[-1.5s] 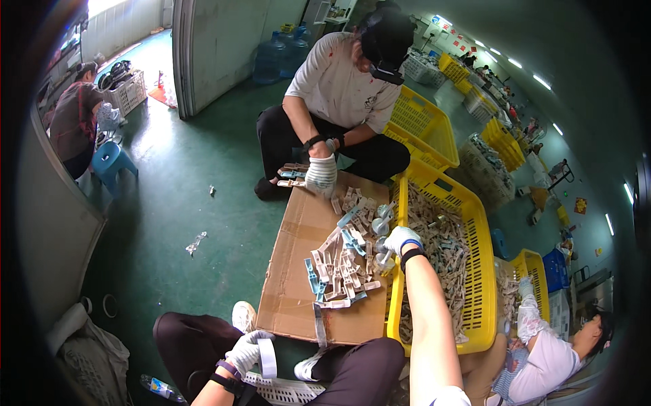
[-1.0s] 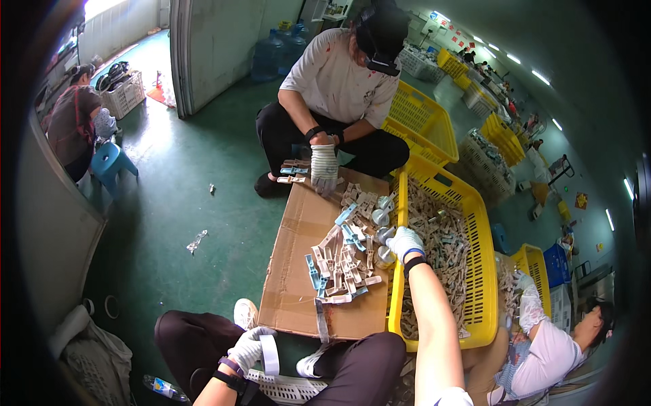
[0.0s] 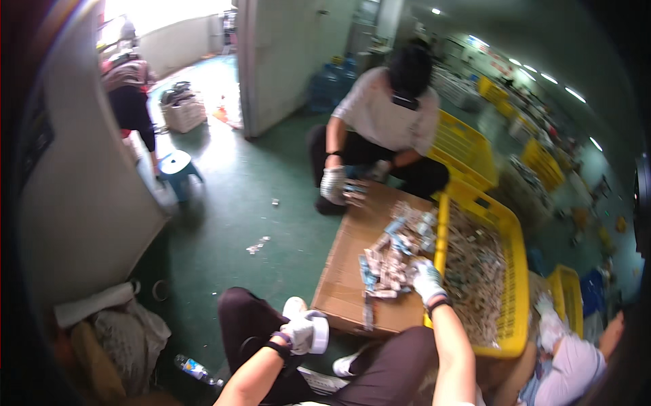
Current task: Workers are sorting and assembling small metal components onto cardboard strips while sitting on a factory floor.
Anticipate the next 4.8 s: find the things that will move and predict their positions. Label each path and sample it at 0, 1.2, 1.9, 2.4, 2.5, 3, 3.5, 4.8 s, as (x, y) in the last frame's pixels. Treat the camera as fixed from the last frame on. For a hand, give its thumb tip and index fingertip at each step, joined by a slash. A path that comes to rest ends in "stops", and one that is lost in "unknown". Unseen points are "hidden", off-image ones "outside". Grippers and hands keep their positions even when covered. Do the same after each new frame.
left hand: (315, 331)/(325, 321) (330, 326)/(333, 320) (325, 332)/(332, 323) (326, 330)/(328, 322) stops
right hand: (418, 274)/(415, 270) (403, 283)/(405, 267) (432, 262)/(429, 266) (376, 303)/(388, 293) (370, 314)/(381, 304) (361, 324)/(365, 318) (360, 324)/(362, 319) (361, 323)/(358, 307)

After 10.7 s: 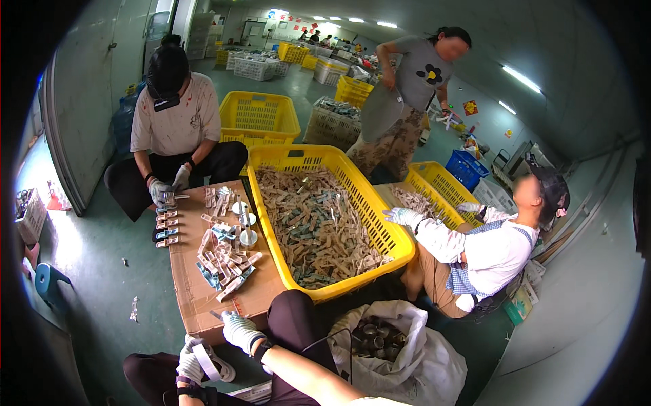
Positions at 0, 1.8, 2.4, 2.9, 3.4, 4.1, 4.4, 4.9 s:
left hand: (200, 345)/(200, 345) (202, 342)/(201, 340) (213, 349)/(209, 345) stops

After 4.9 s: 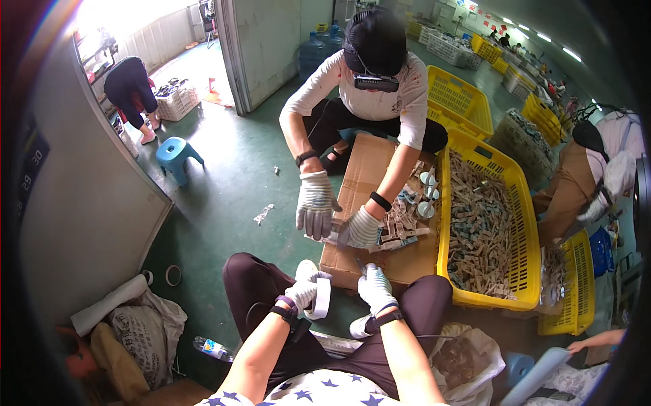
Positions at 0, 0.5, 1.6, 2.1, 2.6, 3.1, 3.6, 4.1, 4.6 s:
roll of tape: (320, 297) (325, 294) (327, 299) (324, 308) (322, 323) (340, 289) (354, 237) (357, 240) (364, 232)
metal utility knife: (363, 269) (366, 272) hidden hidden hidden (393, 271) (404, 253) stops
left hand: (331, 286)/(330, 281) (333, 286)/(331, 279) (330, 290)/(336, 281) (327, 301)/(336, 293) (336, 314)/(343, 308) (343, 277)/(347, 258) (357, 209)/(361, 201) (348, 158)/(331, 148) (367, 149)/(341, 144)
right hand: (365, 279)/(370, 272) (366, 278)/(370, 273) (342, 272)/(343, 272) (335, 273)/(337, 271) (332, 282)/(334, 275) (376, 254)/(379, 248) (356, 247)/(343, 241) (345, 264)/(338, 251) (355, 247)/(346, 245)

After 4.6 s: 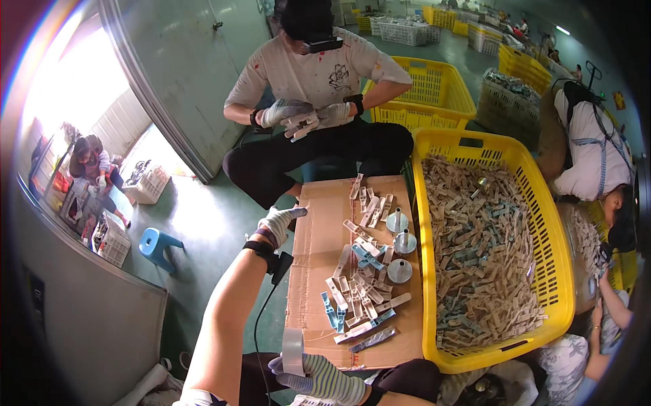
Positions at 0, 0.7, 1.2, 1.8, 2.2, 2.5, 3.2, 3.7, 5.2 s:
roll of tape: (293, 353) (282, 353) (289, 345) (295, 346) (294, 346) (294, 344) (296, 343) (298, 343) (301, 384)
left hand: (304, 213)/(281, 210) (295, 221)/(274, 211) (298, 218)/(270, 211) (302, 218)/(276, 215) (299, 225)/(280, 216) (297, 238)/(294, 216) (300, 232)/(294, 218) (296, 245)/(299, 218) (301, 366)/(308, 360)
right hand: (279, 379)/(275, 370) (282, 375)/(283, 372) (301, 363)/(300, 356) (288, 368)/(291, 369) (286, 366)/(290, 368) (286, 366)/(286, 362) (287, 366)/(290, 362) (288, 367)/(287, 360) (299, 382)/(292, 380)

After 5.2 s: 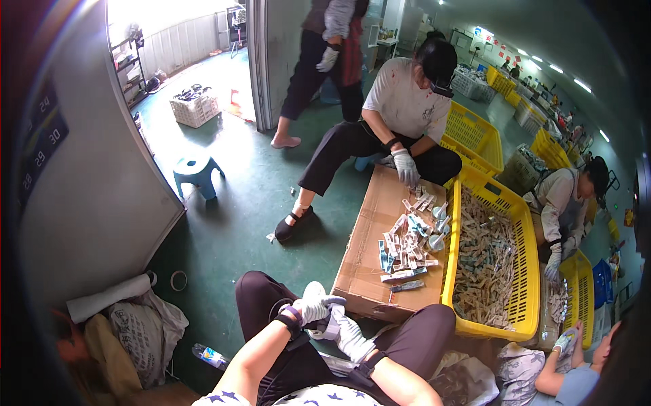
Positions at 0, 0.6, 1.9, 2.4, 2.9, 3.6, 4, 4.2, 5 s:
round metal base with stem: hidden hidden hidden hidden hidden (445, 379) (443, 381) (463, 378) (447, 255)
left hand: (328, 305)/(335, 301) (339, 307)/(346, 302) (343, 318)/(347, 314) (339, 317)/(343, 311) (336, 304)/(339, 305) (325, 300)/(330, 305) (327, 300)/(332, 305) (325, 300)/(331, 303) (344, 305)/(344, 305)
right hand: (336, 311)/(326, 311) (339, 313)/(329, 315) (382, 247)/(385, 230) (399, 257)/(405, 246) (481, 350)/(478, 349) (437, 390)/(444, 385) (440, 388)/(445, 386) (460, 384)/(461, 379) (455, 257)/(454, 255)

